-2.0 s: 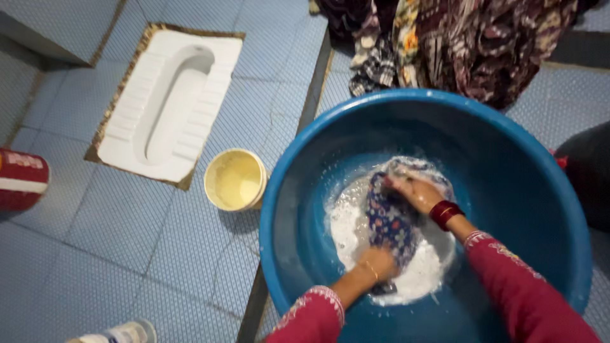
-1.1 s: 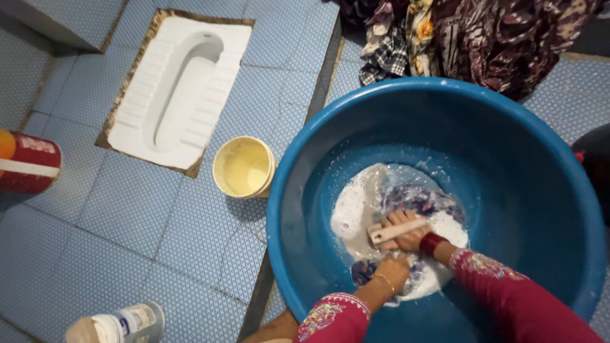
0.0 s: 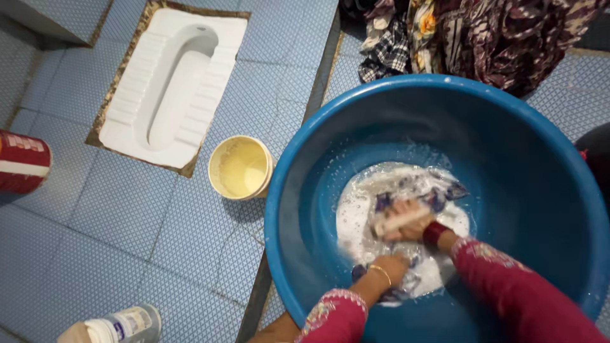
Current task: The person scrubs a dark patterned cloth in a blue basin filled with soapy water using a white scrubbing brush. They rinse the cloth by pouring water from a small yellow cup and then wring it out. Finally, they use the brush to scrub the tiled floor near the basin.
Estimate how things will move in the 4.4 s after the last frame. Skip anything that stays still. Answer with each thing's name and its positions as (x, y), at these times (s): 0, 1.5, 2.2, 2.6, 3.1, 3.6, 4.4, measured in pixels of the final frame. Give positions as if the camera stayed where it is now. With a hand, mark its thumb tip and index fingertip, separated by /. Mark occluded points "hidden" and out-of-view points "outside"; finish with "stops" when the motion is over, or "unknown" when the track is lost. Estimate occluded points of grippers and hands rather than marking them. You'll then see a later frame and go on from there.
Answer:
dark blue floral cloth: (402, 238) (396, 235) (395, 227) (398, 218) (400, 219) (401, 229) (390, 230)
white scrubbing brush with red bristles: (402, 220) (412, 183) (404, 193) (408, 157) (425, 154) (415, 184) (407, 201)
left hand: (399, 277)/(404, 265) (407, 283)/(403, 263) (403, 255)/(407, 238) (404, 258)/(408, 246) (405, 261)/(407, 249) (401, 247)/(404, 237) (397, 252)/(399, 240)
right hand: (385, 237)/(394, 212) (390, 192)/(386, 179) (380, 207)/(396, 187) (383, 164)/(400, 148) (396, 159)/(419, 140) (393, 195)/(404, 175) (386, 204)/(400, 184)

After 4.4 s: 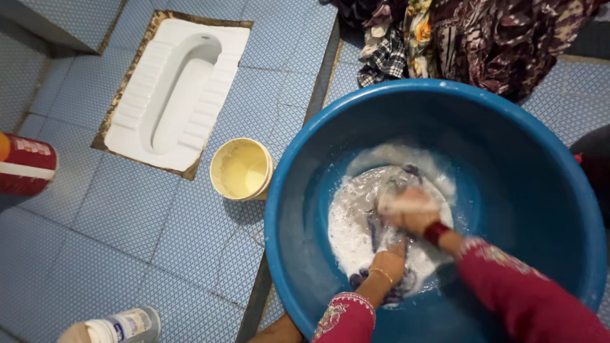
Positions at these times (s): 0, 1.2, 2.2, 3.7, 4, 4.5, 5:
dark blue floral cloth: (391, 234) (391, 214) (392, 274) (401, 212) (391, 216) (393, 222) (400, 192)
white scrubbing brush with red bristles: (408, 205) (400, 229) (386, 209) (451, 198) (442, 182) (398, 192) (392, 214)
left hand: (398, 257)/(400, 245) (397, 266)/(399, 256) (387, 238)/(371, 208) (384, 253)/(394, 240) (387, 281)/(393, 248) (395, 279)/(397, 274) (395, 274)/(402, 247)
right hand: (387, 208)/(401, 189) (383, 231)/(394, 207) (376, 224)/(377, 208) (435, 216)/(438, 195) (413, 185)/(420, 174) (378, 207)/(391, 186) (374, 222)/(382, 198)

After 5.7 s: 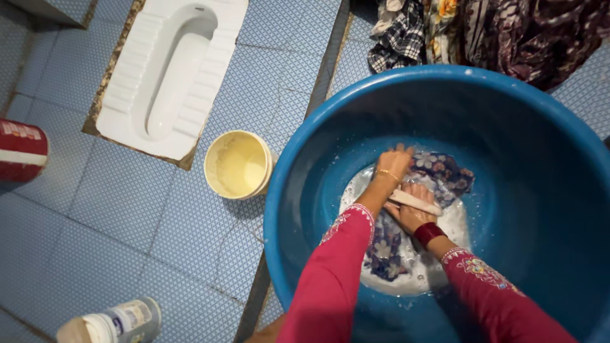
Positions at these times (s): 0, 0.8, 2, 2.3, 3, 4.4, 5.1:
dark blue floral cloth: (405, 214) (405, 203) (406, 231) (408, 205) (413, 211) (397, 239) (397, 234)
white scrubbing brush with red bristles: (413, 201) (405, 218) (414, 201) (396, 258) (405, 261) (396, 216) (400, 209)
left hand: (410, 162)/(411, 151) (398, 155)/(399, 152) (402, 156)/(398, 155) (402, 156)/(398, 154) (402, 162)/(399, 159) (394, 272)/(394, 266) (391, 279)/(394, 269)
right hand: (383, 204)/(401, 187) (380, 219)/(396, 217) (385, 207)/(403, 197) (380, 262)/(387, 242) (379, 250)/(391, 234) (375, 232)/(383, 208) (381, 220)/(388, 198)

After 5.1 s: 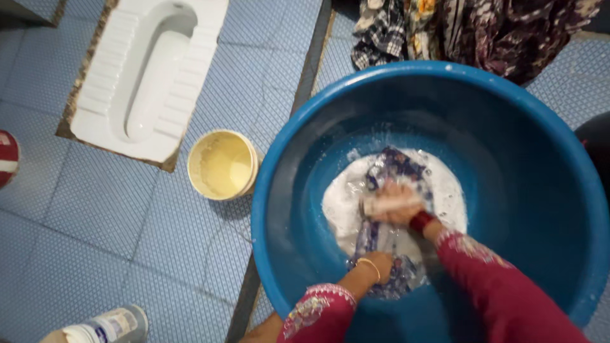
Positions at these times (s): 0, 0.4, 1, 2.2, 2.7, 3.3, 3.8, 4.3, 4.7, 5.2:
dark blue floral cloth: (389, 229) (396, 203) (387, 227) (399, 216) (373, 217) (372, 226) (369, 238) (371, 216) (374, 229) (385, 230)
white scrubbing brush with red bristles: (391, 204) (393, 234) (402, 190) (444, 191) (437, 190) (392, 188) (387, 217) (385, 237) (389, 175) (436, 210)
left hand: (384, 274)/(387, 263) (387, 272)/(389, 264) (388, 276)/(390, 268) (387, 196)/(393, 185) (384, 244)/(382, 213) (391, 270)/(389, 265) (390, 274)/(391, 274) (391, 275)/(391, 275) (388, 273)/(388, 272) (390, 186)/(382, 166)
right hand: (373, 216)/(379, 194) (370, 237)/(379, 213) (373, 195)/(384, 184) (423, 193)/(440, 176) (410, 189)/(421, 173) (370, 198)/(385, 176) (372, 235)/(377, 207) (365, 242)/(375, 218) (367, 186)/(381, 166) (406, 214)/(421, 191)

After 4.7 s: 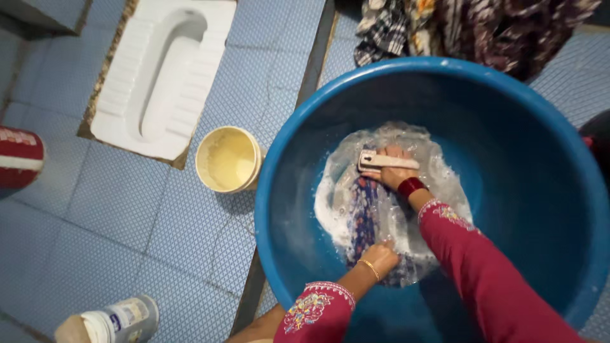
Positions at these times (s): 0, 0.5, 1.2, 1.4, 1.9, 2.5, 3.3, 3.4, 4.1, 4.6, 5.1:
dark blue floral cloth: (374, 217) (383, 216) (364, 200) (366, 196) (362, 201) (368, 211) (367, 208) (369, 211) (376, 216) (393, 243) (386, 260)
white scrubbing brush with red bristles: (386, 162) (432, 192) (402, 171) (386, 216) (386, 204) (390, 186) (435, 175) (442, 178) (456, 215) stops
left hand: (389, 259)/(389, 258) (387, 172)/(378, 153) (377, 237)/(377, 220) (375, 253)/(374, 250) (387, 263)/(390, 251) (389, 263)/(392, 257) (390, 262)/(384, 255) (391, 260)/(383, 252) (415, 187)/(409, 177) (415, 198)/(406, 197) (405, 202)/(399, 209)
right hand: (365, 173)/(379, 154) (404, 199)/(418, 176) (376, 182)/(403, 151) (369, 229)/(369, 204) (367, 207)/(378, 184) (367, 195)/(379, 175) (418, 188)/(414, 181) (439, 186)/(438, 184) (407, 200)/(428, 194) (412, 196)/(398, 196) (400, 206)/(387, 203)

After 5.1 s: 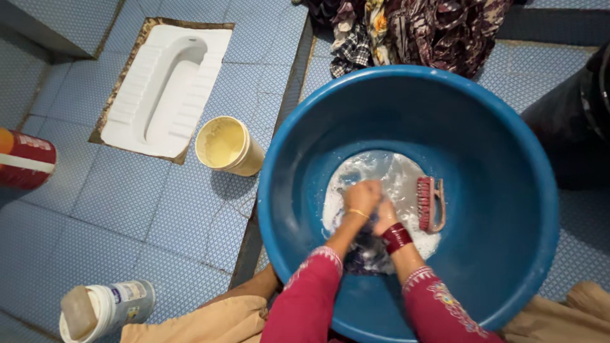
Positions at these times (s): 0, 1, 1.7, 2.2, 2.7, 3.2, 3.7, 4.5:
dark blue floral cloth: (367, 238) (361, 228) (373, 243) (365, 230) (365, 224) (360, 226) (355, 174) (362, 218)
left hand: (378, 181)/(375, 190) (362, 174)/(356, 182) (411, 198)/(408, 199) (379, 170)/(374, 175) (369, 164)/(367, 165) (375, 182)/(375, 172) (321, 113)/(319, 103) (357, 216)/(354, 210)
right hand: (378, 193)/(367, 192) (360, 199)/(365, 187) (401, 178)/(391, 181) (387, 183)/(376, 187) (382, 176)/(373, 181) (372, 202)/(373, 182) (402, 182)/(400, 169) (375, 220)/(378, 216)

